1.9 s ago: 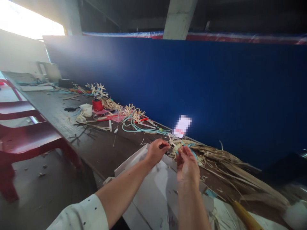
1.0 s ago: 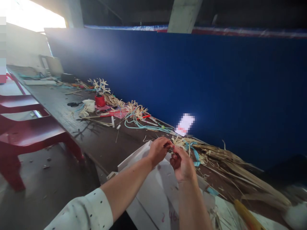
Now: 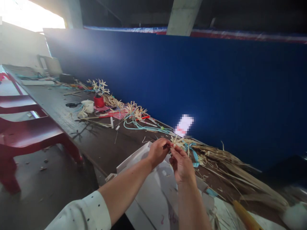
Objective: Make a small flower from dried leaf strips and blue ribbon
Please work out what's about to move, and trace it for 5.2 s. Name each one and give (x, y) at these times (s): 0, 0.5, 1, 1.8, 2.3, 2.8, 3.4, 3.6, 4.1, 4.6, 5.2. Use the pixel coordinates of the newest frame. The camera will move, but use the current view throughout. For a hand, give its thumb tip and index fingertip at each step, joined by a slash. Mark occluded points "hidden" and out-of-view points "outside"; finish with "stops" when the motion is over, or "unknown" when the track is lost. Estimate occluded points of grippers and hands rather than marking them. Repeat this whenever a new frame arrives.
small dried-leaf flower: (175, 141) (172, 137) (172, 137) (167, 132) (169, 133) (172, 136) (173, 137) (167, 131) (148, 113) hidden hidden
short pale dried leaf strip: hidden hidden hidden hidden hidden hidden hidden hidden (173, 143) (173, 142) (182, 143)
left hand: (170, 147)/(171, 146) (169, 144)/(169, 143) (169, 143)/(169, 143) (170, 140)/(168, 140) (171, 141)/(170, 141) (174, 143)/(172, 144) (175, 145)/(172, 146) (169, 138)/(167, 140) (150, 120)/(147, 121) (144, 127)/(141, 128) (140, 129)/(140, 130)
right hand: (171, 148)/(173, 145) (184, 144)/(177, 147) (182, 146)/(185, 150) (184, 146)/(185, 147) (180, 146)/(180, 147) (173, 147)/(174, 145) (173, 147)/(174, 144) (175, 147)/(177, 145) (174, 147)/(173, 145) (173, 147)/(172, 146) (182, 145)/(182, 143)

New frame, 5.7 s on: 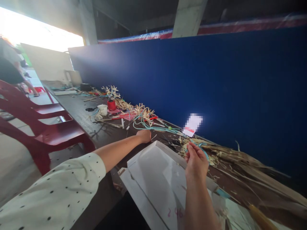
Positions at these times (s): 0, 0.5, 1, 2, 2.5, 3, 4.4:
short pale dried leaf strip: (188, 143) (190, 142) (190, 142) (179, 142) stops
thin bent wire piece: (153, 137) (154, 135) (174, 136) (177, 142) hidden hidden hidden
left hand: (151, 142)/(150, 141) (150, 138)/(151, 138) (173, 137)/(173, 136) (177, 144)/(178, 139) (180, 144)/(179, 142) (177, 142)/(178, 142) (179, 147)/(182, 144)
right hand: (188, 144)/(189, 143) (190, 144)/(191, 142) (190, 144)/(191, 143) (181, 145)/(180, 146) stops

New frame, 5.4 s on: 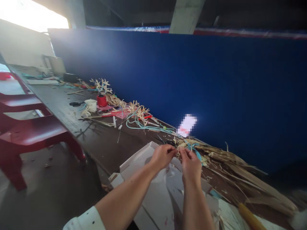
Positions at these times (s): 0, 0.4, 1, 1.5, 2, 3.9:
short pale dried leaf strip: (178, 149) (177, 149) (185, 151) (192, 152) (192, 152) (196, 154)
left hand: (177, 150)/(176, 155) (176, 150)/(177, 155) (179, 156)/(178, 160) (179, 164)/(180, 165) (176, 161)/(177, 164) (169, 149)/(170, 147)
right hand: (180, 147)/(179, 148) (180, 146)/(179, 147) (188, 147)/(188, 148) (195, 148)/(195, 146) (196, 148)/(196, 147) (201, 150)/(200, 151)

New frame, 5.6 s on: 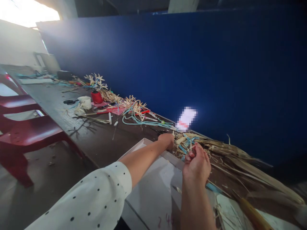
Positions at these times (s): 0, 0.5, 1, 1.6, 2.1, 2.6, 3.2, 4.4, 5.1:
short pale dried leaf strip: (192, 147) (191, 146) (190, 146) (189, 147) (188, 147) (187, 148) (185, 149) stops
left hand: (173, 146)/(171, 144) (167, 140)/(168, 139) (164, 139)/(167, 138) (166, 138)/(166, 139) (161, 133)/(163, 133) (140, 120)/(141, 120) (131, 123)/(135, 121) (140, 124)/(141, 126) (132, 122)/(133, 123)
right hand: (197, 143)/(196, 144) (196, 143)/(195, 143) (194, 143)/(194, 143) (193, 143)/(193, 142) (192, 143)/(192, 142) (190, 143)/(190, 142) stops

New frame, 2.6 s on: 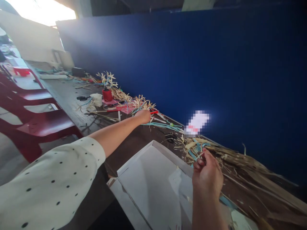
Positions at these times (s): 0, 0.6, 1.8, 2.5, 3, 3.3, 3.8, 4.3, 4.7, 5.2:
left hand: (150, 121)/(150, 121) (139, 123)/(144, 121) (149, 125)/(149, 127) (141, 123)/(142, 123) (137, 118)/(138, 119) (137, 118)/(139, 119) (150, 130)/(153, 132) (151, 134)/(151, 133) (135, 127)/(131, 127) (121, 124)/(119, 127)
right hand: (204, 150)/(204, 150) (202, 150)/(203, 149) (203, 150)/(203, 149) (203, 150)/(202, 149) (202, 149)/(201, 150) (201, 149)/(201, 150) (201, 149)/(199, 149) (200, 149)/(200, 148) (200, 149)/(199, 149) (198, 149)/(198, 149)

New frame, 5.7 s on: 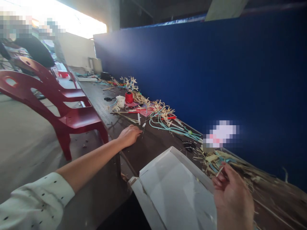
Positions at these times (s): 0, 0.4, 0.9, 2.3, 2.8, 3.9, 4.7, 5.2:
short pale dried leaf strip: (220, 171) (218, 171) (208, 165) hidden (199, 166) hidden (215, 166) (212, 163)
left hand: (139, 134)/(143, 133) (143, 136)/(149, 135) (150, 140)/(155, 139) (271, 226)/(272, 229) outside (304, 204)/(302, 199) (204, 162)/(204, 159) (204, 161)/(203, 161)
right hand: (224, 164)/(222, 164) (223, 164)/(222, 163) (213, 162)/(210, 160) unknown

